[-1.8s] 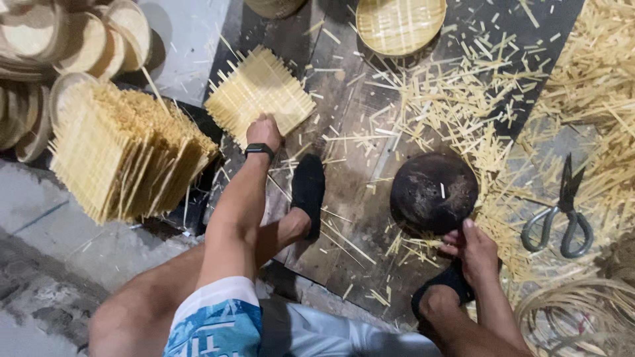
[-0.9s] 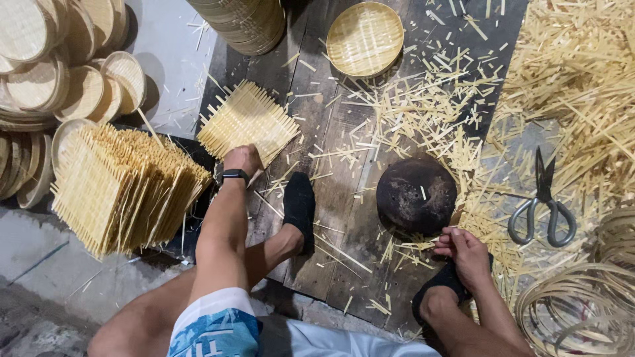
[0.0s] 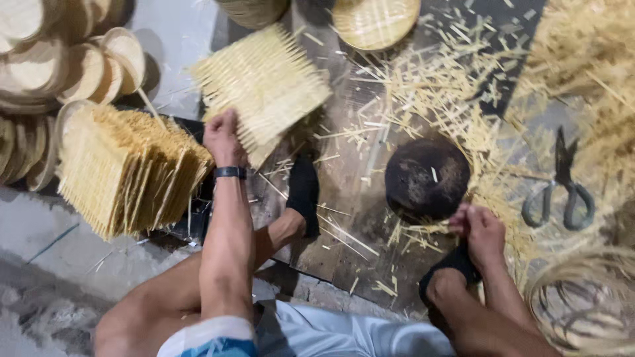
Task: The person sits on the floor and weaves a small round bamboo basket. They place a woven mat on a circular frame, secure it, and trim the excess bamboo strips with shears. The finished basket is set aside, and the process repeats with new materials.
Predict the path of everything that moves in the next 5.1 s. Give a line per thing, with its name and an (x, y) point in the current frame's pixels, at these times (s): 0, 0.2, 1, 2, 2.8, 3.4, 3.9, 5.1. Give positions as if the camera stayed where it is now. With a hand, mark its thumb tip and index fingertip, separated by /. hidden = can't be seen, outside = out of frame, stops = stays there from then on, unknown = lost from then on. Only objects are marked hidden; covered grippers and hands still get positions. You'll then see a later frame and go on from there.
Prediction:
woven bamboo mat: (260, 91) (394, 138) (445, 180) (438, 189) stops
thin bamboo hoop: hidden hidden hidden outside (482, 308) (480, 195) (456, 174) (427, 180)
left hand: (238, 116)/(233, 118) (337, 143)/(328, 144) (377, 172)/(360, 153) outside (491, 178)/(467, 231) (404, 136)/(422, 149) (408, 126)/(399, 144) (386, 170)/(382, 161)
right hand: (472, 207)/(463, 209) (489, 188)/(480, 181) (498, 196)/(509, 194) outside (472, 239)/(485, 239) (598, 185)/(554, 194) (547, 181)/(515, 204) (471, 189)/(476, 186)

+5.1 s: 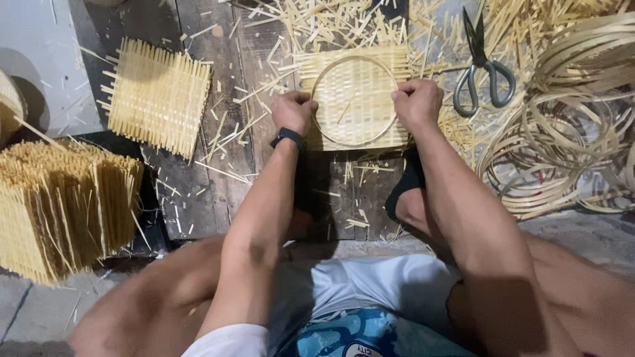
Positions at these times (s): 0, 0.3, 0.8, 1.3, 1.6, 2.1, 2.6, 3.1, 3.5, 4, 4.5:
dark round wooden mold: hidden hidden hidden hidden hidden hidden hidden hidden (367, 100) (355, 107) (359, 106)
woven bamboo mat: (354, 98) (354, 98) (354, 98) (356, 91) (344, 102) (352, 103) (354, 95) (356, 108) (379, 106) (376, 95) (373, 91)
thin bamboo hoop: (355, 100) (359, 102) (360, 111) (359, 111) (350, 114) (353, 115) (351, 108) (354, 114) (354, 111) (355, 108) (359, 106)
large metal shears: (480, 64) (480, 64) (480, 64) (480, 64) (480, 64) (480, 64) (480, 64) (480, 64) (480, 64) (464, 96) (430, 110)
left hand: (314, 104)/(307, 96) (318, 108)/(312, 104) (320, 109)/(314, 103) (346, 68)/(348, 66) (347, 68)/(347, 72) (350, 70)/(343, 78) (323, 72)/(318, 78) (340, 83)/(328, 67) (354, 129)/(365, 107) (376, 128)/(348, 86) (368, 138)/(368, 85)
right hand: (396, 94)/(400, 89) (400, 95)/(404, 91) (390, 106)/(395, 92) (334, 144)/(332, 117) (358, 73)/(357, 67) (366, 63)/(369, 80) (358, 59)/(369, 85) (404, 48)/(408, 63) (493, 120)/(501, 110) (454, 121)/(459, 112) (426, 123)/(446, 110)

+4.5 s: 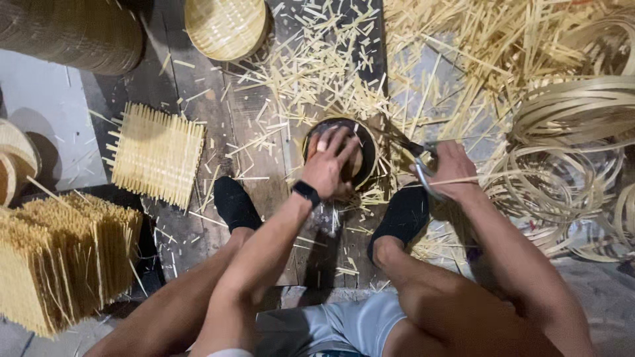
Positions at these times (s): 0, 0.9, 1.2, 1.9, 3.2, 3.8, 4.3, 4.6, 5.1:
large metal shears: (417, 153) (403, 137) (400, 135) (401, 138) (392, 139) (401, 138) (402, 139) (402, 145) (463, 115)
left hand: (352, 183)/(347, 134) (350, 186)/(351, 137) (355, 177)/(332, 131) (349, 185)/(355, 138) (363, 179)/(336, 132) (355, 187)/(352, 136) (336, 190)/(361, 152) (336, 196)/(371, 163) (334, 136)/(330, 127)
right hand: (413, 166)/(435, 151) (413, 148)/(421, 141) (412, 140)/(421, 141) (407, 141)/(420, 138) (403, 142)/(420, 135) (411, 142)/(418, 141) (419, 145)/(425, 145) (412, 151)/(429, 153) (442, 150)/(479, 121)

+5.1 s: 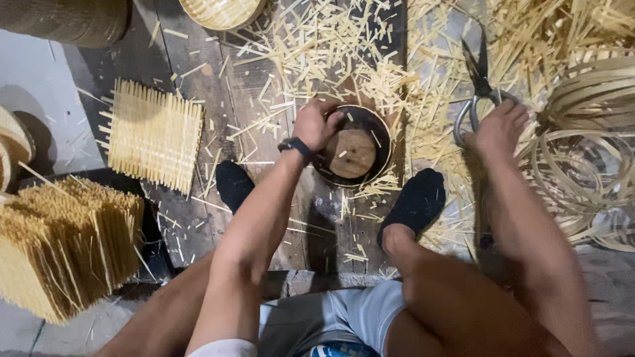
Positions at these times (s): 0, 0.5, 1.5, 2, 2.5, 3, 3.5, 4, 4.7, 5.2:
dark round wooden mold: (351, 146) (364, 151) (365, 125) (413, 123) (425, 142) (427, 141) (432, 155) (395, 136) (331, 128) (331, 128)
woven bamboo mat: hidden hidden hidden (409, 111) (339, 127) (334, 97) outside outside stops
thin bamboo hoop: (351, 146) (365, 151) (367, 126) (409, 111) (339, 127) (334, 97) outside outside stops
woven bamboo mat: (155, 136) (155, 136) (155, 136) (155, 136) (155, 136) (155, 136) (155, 136) (155, 136) (152, 127) (191, 78)
left hand: (341, 115)/(336, 105) (362, 109)/(360, 109) (346, 157)/(348, 163) (378, 128)/(372, 105) (301, 98)/(302, 108) (344, 148)/(353, 125) (250, 37)/(258, 20) (327, 92)/(324, 95) (209, 146)/(195, 142) (247, 136)/(245, 121)
right hand: (457, 132)/(501, 100) (396, 139)/(403, 139) (387, 153)/(391, 157) (384, 137)/(423, 106) (445, 150)/(439, 147) (451, 149)/(433, 134) (461, 171)/(449, 159) (432, 137)/(415, 131) (407, 145)/(398, 152) (416, 123)/(400, 129)

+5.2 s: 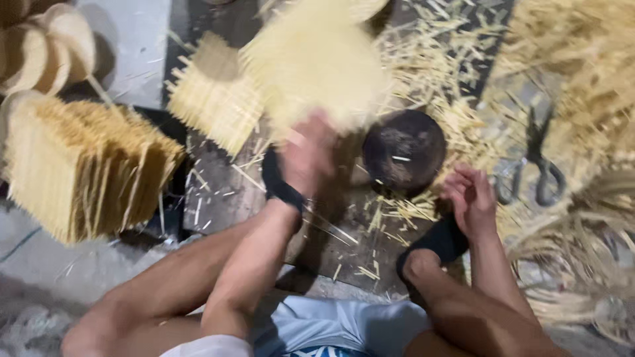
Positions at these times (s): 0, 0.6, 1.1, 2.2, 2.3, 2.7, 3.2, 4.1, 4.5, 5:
woven bamboo mat: (313, 69) (411, 151) stops
thin bamboo hoop: hidden hidden hidden (566, 254) (522, 284) (462, 304) (474, 182) (435, 159) (413, 154) (411, 150)
left hand: (316, 136)/(320, 122) (359, 148)/(352, 142) (339, 135)/(322, 120) (509, 227)/(525, 231) (493, 227)/(492, 239) (478, 180)/(454, 232) (378, 137)/(395, 166) (375, 107)/(376, 129) (369, 133)/(369, 125) (370, 134)/(364, 128)
right hand: (477, 175)/(457, 176) (436, 166)/(441, 167) outside outside (584, 298)/(630, 273) (470, 252)/(487, 264) (598, 203)/(541, 194) (521, 191)/(486, 204) (464, 158)/(468, 154) (456, 155)/(460, 151)

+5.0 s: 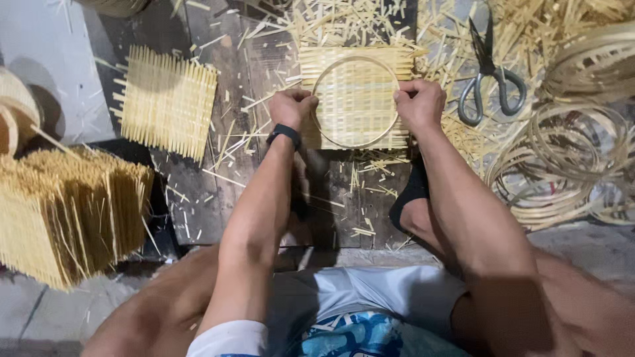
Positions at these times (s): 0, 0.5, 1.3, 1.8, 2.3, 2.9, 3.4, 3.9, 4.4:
large metal shears: (487, 71) (487, 71) (487, 71) (487, 71) (487, 71) (487, 71) (487, 71) (475, 102) (419, 105)
woven bamboo mat: (356, 97) (356, 97) (370, 88) (355, 96) (354, 99) (356, 111) (366, 103) stops
thin bamboo hoop: (356, 101) (356, 100) (362, 96) (355, 100) (354, 102) (356, 112) (362, 103) (367, 106) (366, 110)
left hand: (314, 98)/(307, 94) (315, 94)/(310, 92) (350, 55)/(350, 53) (350, 57)/(344, 66) (321, 82)/(312, 85) (356, 95)/(358, 69) (355, 143)/(349, 119) (383, 134)/(367, 82) (384, 135)/(356, 88)
right hand: (398, 92)/(401, 87) (398, 92)/(402, 89) (335, 137)/(337, 100) (366, 53)/(373, 78) (322, 59)/(338, 58) (518, 93)/(526, 84) (451, 117)/(464, 102) (467, 127)/(479, 121) (424, 120)/(445, 99)

